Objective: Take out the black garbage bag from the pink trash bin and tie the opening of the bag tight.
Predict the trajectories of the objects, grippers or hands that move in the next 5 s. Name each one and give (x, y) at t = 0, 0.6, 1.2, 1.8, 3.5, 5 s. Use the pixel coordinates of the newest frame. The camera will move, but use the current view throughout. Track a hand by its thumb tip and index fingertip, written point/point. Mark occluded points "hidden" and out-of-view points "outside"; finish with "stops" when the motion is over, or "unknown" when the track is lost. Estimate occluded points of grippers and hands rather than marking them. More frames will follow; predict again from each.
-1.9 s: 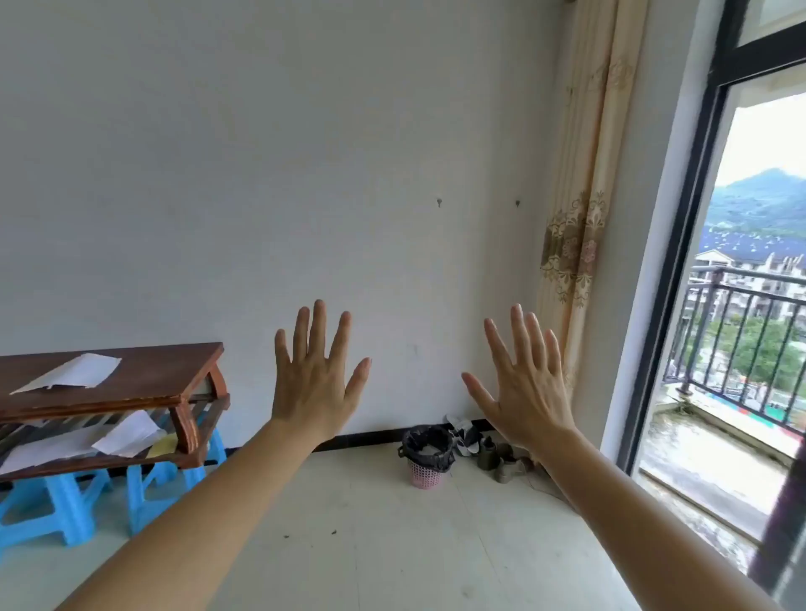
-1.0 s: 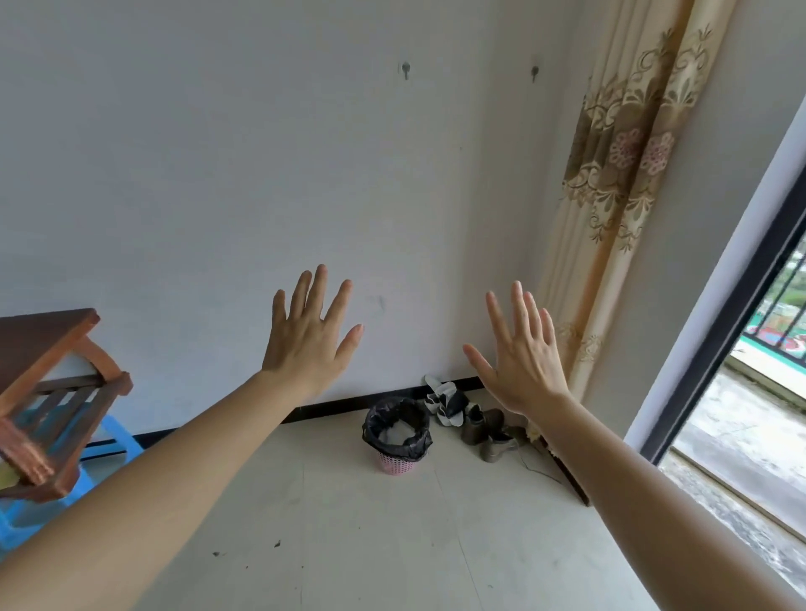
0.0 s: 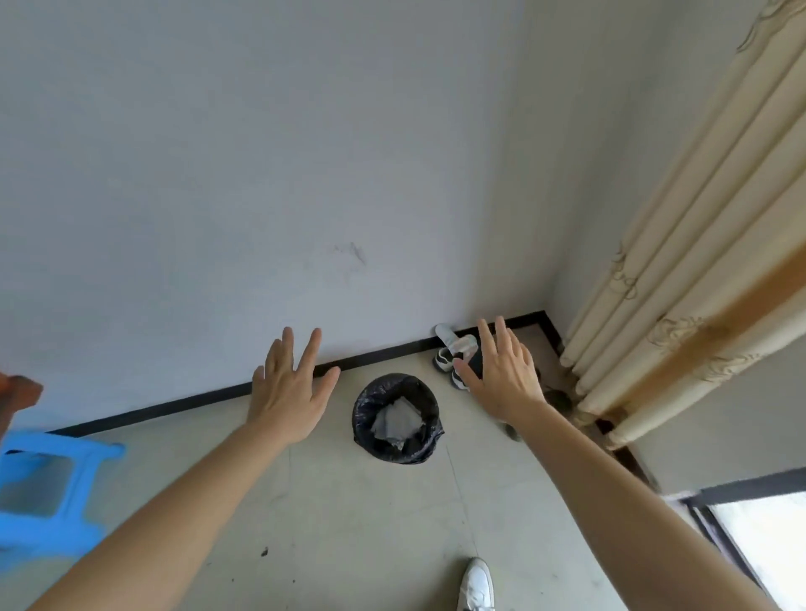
black garbage bag: (397, 418) (397, 418) (398, 418) (392, 411) (311, 431) (330, 453)
left hand: (332, 366)/(313, 327) (352, 394)/(340, 387) (356, 414)/(363, 416) (353, 385)/(349, 385) (250, 387)/(245, 385) (312, 416)/(311, 422)
right hand: (457, 355)/(484, 317) (436, 400)/(455, 395) (433, 430)/(428, 437) (433, 382)/(430, 379) (324, 364)/(330, 357) (318, 426)/(324, 428)

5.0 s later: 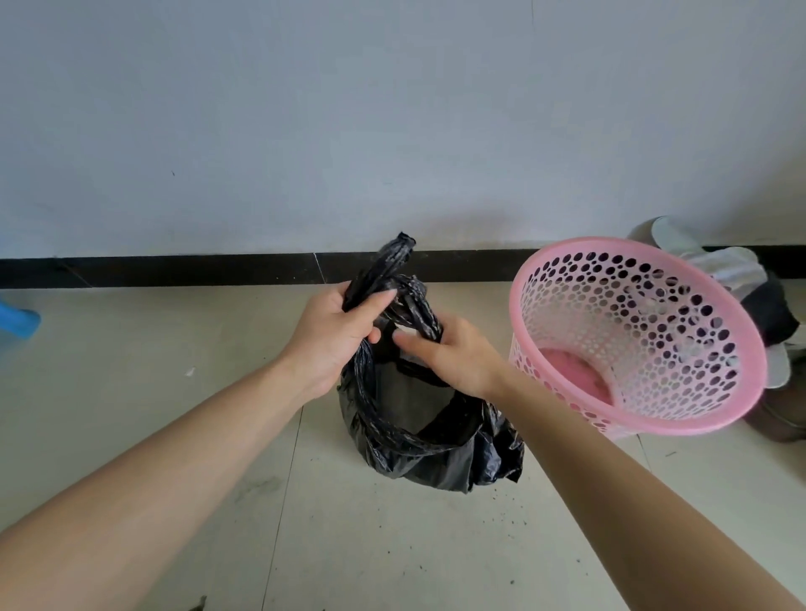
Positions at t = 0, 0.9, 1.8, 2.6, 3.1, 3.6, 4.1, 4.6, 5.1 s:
black garbage bag: (422, 416) (439, 421) (434, 423) (398, 432) (410, 407) (434, 439) (407, 459) (431, 458) (464, 482)
left hand: (393, 293)/(389, 305) (422, 332)/(426, 319) (405, 307)/(393, 348) (395, 309)/(414, 306) (383, 357)/(398, 350) (369, 333)/(373, 337) (385, 321)/(362, 354) (313, 360)/(325, 380) (357, 381)/(367, 408)
right hand: (397, 334)/(410, 347) (419, 329)/(451, 366) (411, 376)/(451, 364) (457, 320)/(448, 319) (428, 357)/(418, 349) (436, 388)/(430, 402) (449, 321)/(425, 336) (575, 418)/(585, 440) (567, 452)/(571, 449)

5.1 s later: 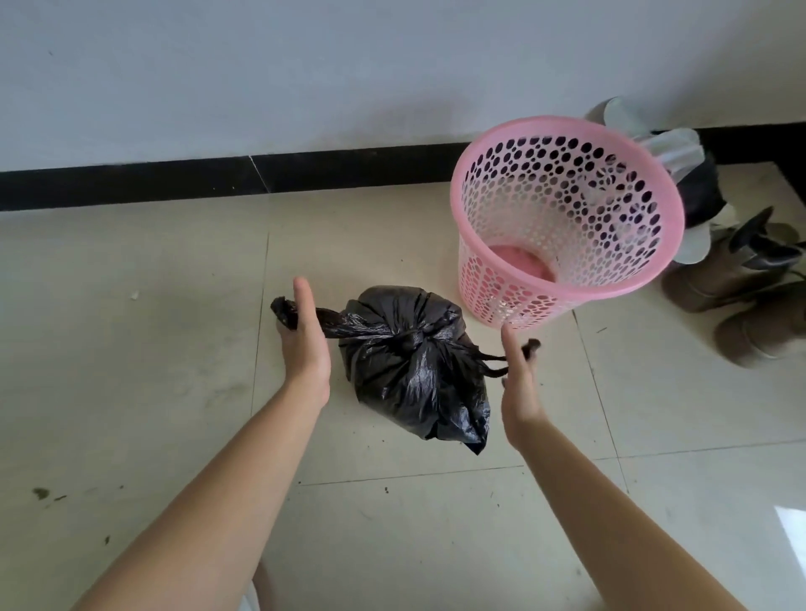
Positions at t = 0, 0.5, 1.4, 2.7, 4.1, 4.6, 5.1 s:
black garbage bag: (413, 363) (431, 364) (443, 400) (447, 391) (436, 355) (437, 373) (427, 379)
left hand: (300, 277)/(318, 308) (397, 299)/(397, 300) (414, 302)/(407, 314) (430, 309)/(449, 331) (419, 348)/(394, 324) (413, 350)/(393, 322) (399, 314)/(391, 309)
right hand: (504, 328)/(512, 330) (478, 332)/(475, 327) (430, 320)/(439, 335) (431, 287)/(422, 276) (453, 353)/(462, 368) (446, 357)/(430, 312) (447, 360)/(441, 353)

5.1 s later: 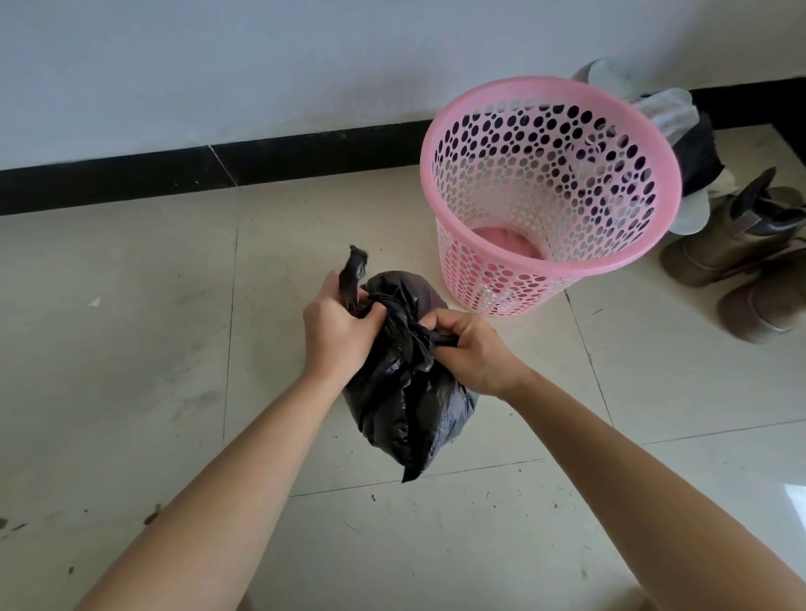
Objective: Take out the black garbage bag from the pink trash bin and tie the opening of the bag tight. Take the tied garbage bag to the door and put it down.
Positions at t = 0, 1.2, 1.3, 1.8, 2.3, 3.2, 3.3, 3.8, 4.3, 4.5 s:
black garbage bag: (405, 375) (415, 376) (416, 376) (413, 376) (412, 381) (420, 384) (421, 384) (410, 376) hidden hidden
left hand: (372, 305)/(362, 300) (408, 314)/(396, 297) (400, 323)/(391, 296) (398, 321)/(389, 300) (374, 286)/(387, 295) (371, 304)/(377, 328) (386, 316)/(384, 323) (375, 333)/(364, 319) unknown
right hand: (428, 353)/(419, 346) (424, 336)/(427, 328) (424, 342)/(430, 335) (451, 318)/(451, 305) (438, 323)/(445, 315) (473, 348)/(478, 346) (473, 360)/(483, 337) (450, 354)/(473, 321) unknown

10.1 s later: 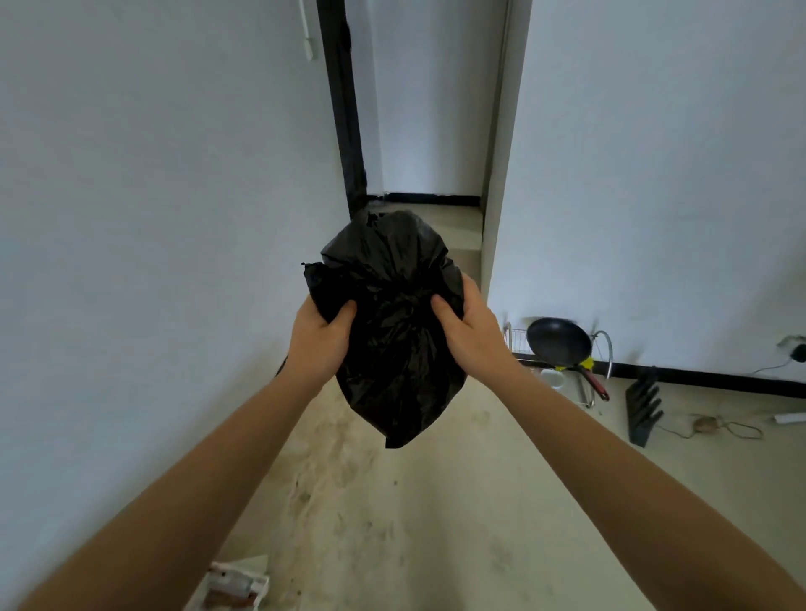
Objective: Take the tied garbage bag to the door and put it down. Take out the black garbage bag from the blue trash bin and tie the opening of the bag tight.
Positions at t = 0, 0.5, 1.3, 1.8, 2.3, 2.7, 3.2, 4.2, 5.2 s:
black garbage bag: (392, 321) (326, 177) (374, 136) (372, 153) (369, 169) (369, 205) (364, 253) (366, 131) hidden
left hand: (353, 296)/(353, 282) (318, 188)/(315, 185) (362, 140)/(362, 136) (358, 155)/(358, 149) (358, 164)/(357, 162) (358, 187)/(357, 191) (355, 238)/(354, 240) (354, 102)/(350, 98) (265, 86)/(250, 71)
right hand: (435, 294)/(436, 267) (356, 188)/(356, 173) (389, 144)/(391, 140) (385, 151)/(385, 149) (380, 156)/(381, 161) (379, 191)/(380, 192) (372, 237)/(372, 240) (373, 107)/(375, 104) (263, 89)/(251, 74)

